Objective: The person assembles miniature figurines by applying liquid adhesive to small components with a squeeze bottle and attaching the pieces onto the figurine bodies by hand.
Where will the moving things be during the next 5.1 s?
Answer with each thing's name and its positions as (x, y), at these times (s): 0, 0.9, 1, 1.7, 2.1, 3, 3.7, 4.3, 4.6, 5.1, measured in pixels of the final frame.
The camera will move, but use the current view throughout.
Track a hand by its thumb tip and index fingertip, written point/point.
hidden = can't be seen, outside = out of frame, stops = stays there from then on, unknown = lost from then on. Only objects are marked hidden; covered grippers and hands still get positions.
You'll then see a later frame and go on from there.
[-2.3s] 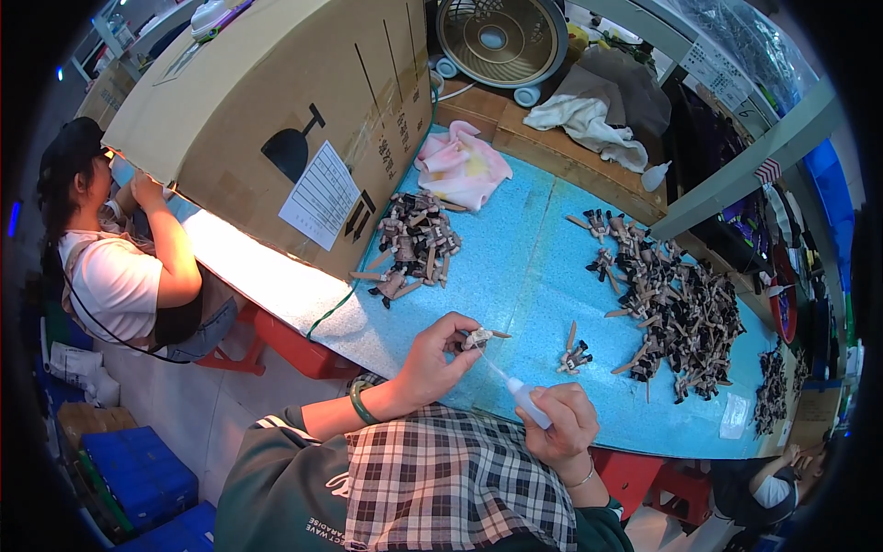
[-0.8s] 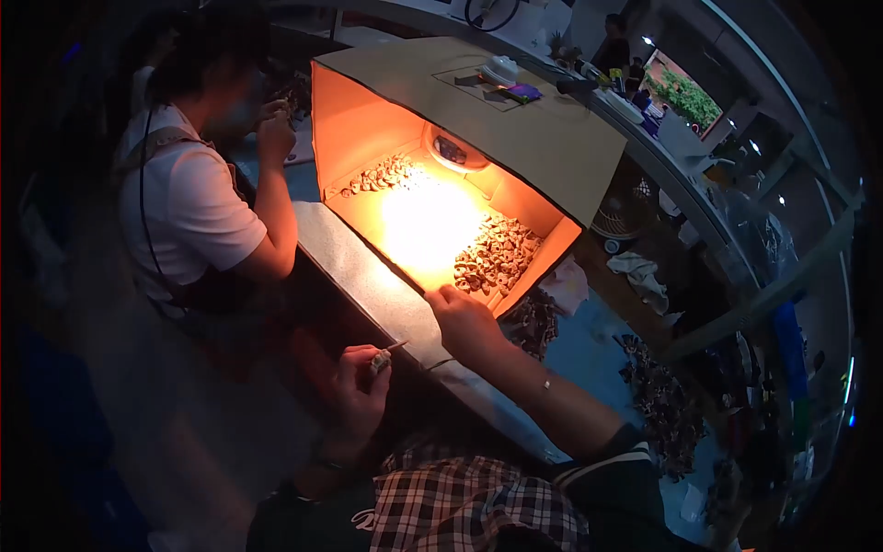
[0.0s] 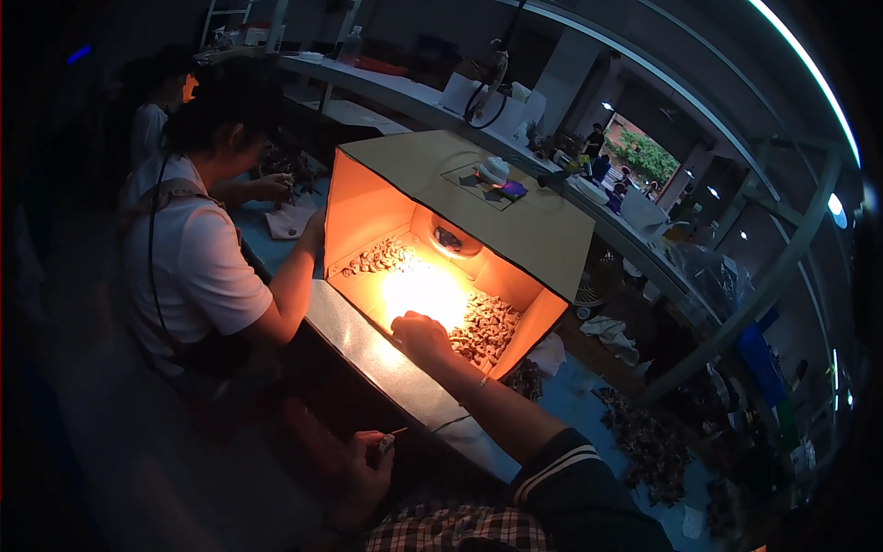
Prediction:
miniature figurine body: (385, 442) (522, 459) (524, 460) (539, 460) stops
small gray figurine piece: hidden (530, 460) (532, 460) (543, 459) (543, 462) (544, 460) (544, 447) (541, 447) stops
left hand: (391, 448)/(382, 441) (519, 465)/(519, 449) (520, 465)/(521, 450) (531, 473)/(536, 454) (535, 470)/(538, 454) (537, 467)/(540, 453) (534, 457)/(544, 444) (529, 458)/(542, 450) stops
right hand: (399, 332)/(398, 335) (534, 457)/(533, 453) (535, 457)/(535, 454) (545, 455)/(546, 452) (544, 459)/(542, 457) (547, 456)/(545, 454) (549, 457)/(551, 446) (553, 461)/(554, 447) (555, 463)/(554, 448) (547, 467)/(549, 445)

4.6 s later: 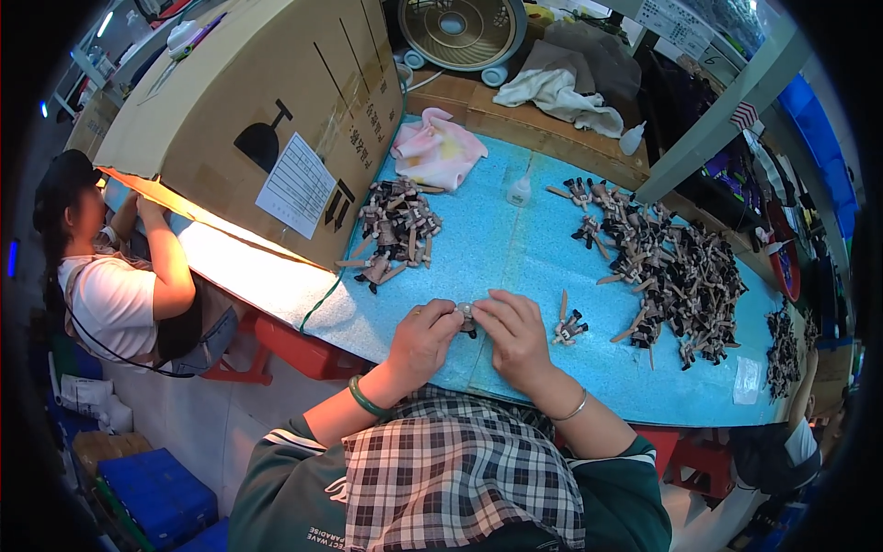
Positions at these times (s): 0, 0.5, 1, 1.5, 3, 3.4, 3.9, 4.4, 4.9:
right hand: (499, 330)/(479, 313) (487, 338)/(474, 307) (484, 336)/(477, 306) (714, 514)/(683, 502) (529, 385)/(536, 360) (480, 341)/(476, 308) (484, 336)/(481, 304) (482, 338)/(480, 306) (486, 343)/(485, 303)

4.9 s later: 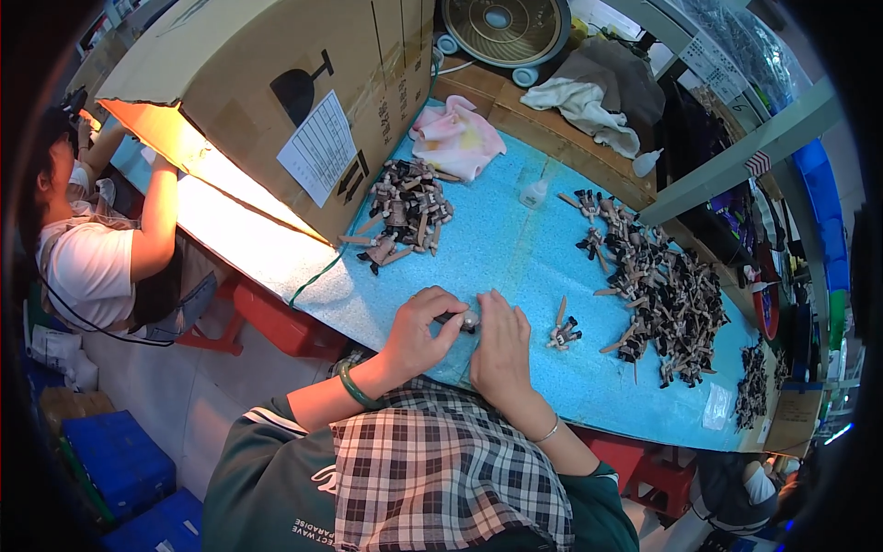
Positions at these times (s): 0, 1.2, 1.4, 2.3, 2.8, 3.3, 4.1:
miniature figurine body: (465, 323) (476, 351) (477, 344) (480, 335) (493, 327) hidden hidden
small gray figurine piece: (469, 320) (482, 337) (484, 334) (486, 328) hidden hidden hidden
left hand: (460, 321)/(464, 310) (465, 342)/(484, 365) (472, 325)/(489, 355) (475, 327)/(491, 353) (493, 312)/(506, 328) (492, 297)/(512, 311) (494, 304)/(504, 325)
right hand: (481, 339)/(487, 298) (490, 338)/(469, 315) (494, 337)/(479, 319) (482, 342)/(478, 322) (500, 323)/(492, 316) (498, 320)/(491, 313) (493, 313)/(485, 311)

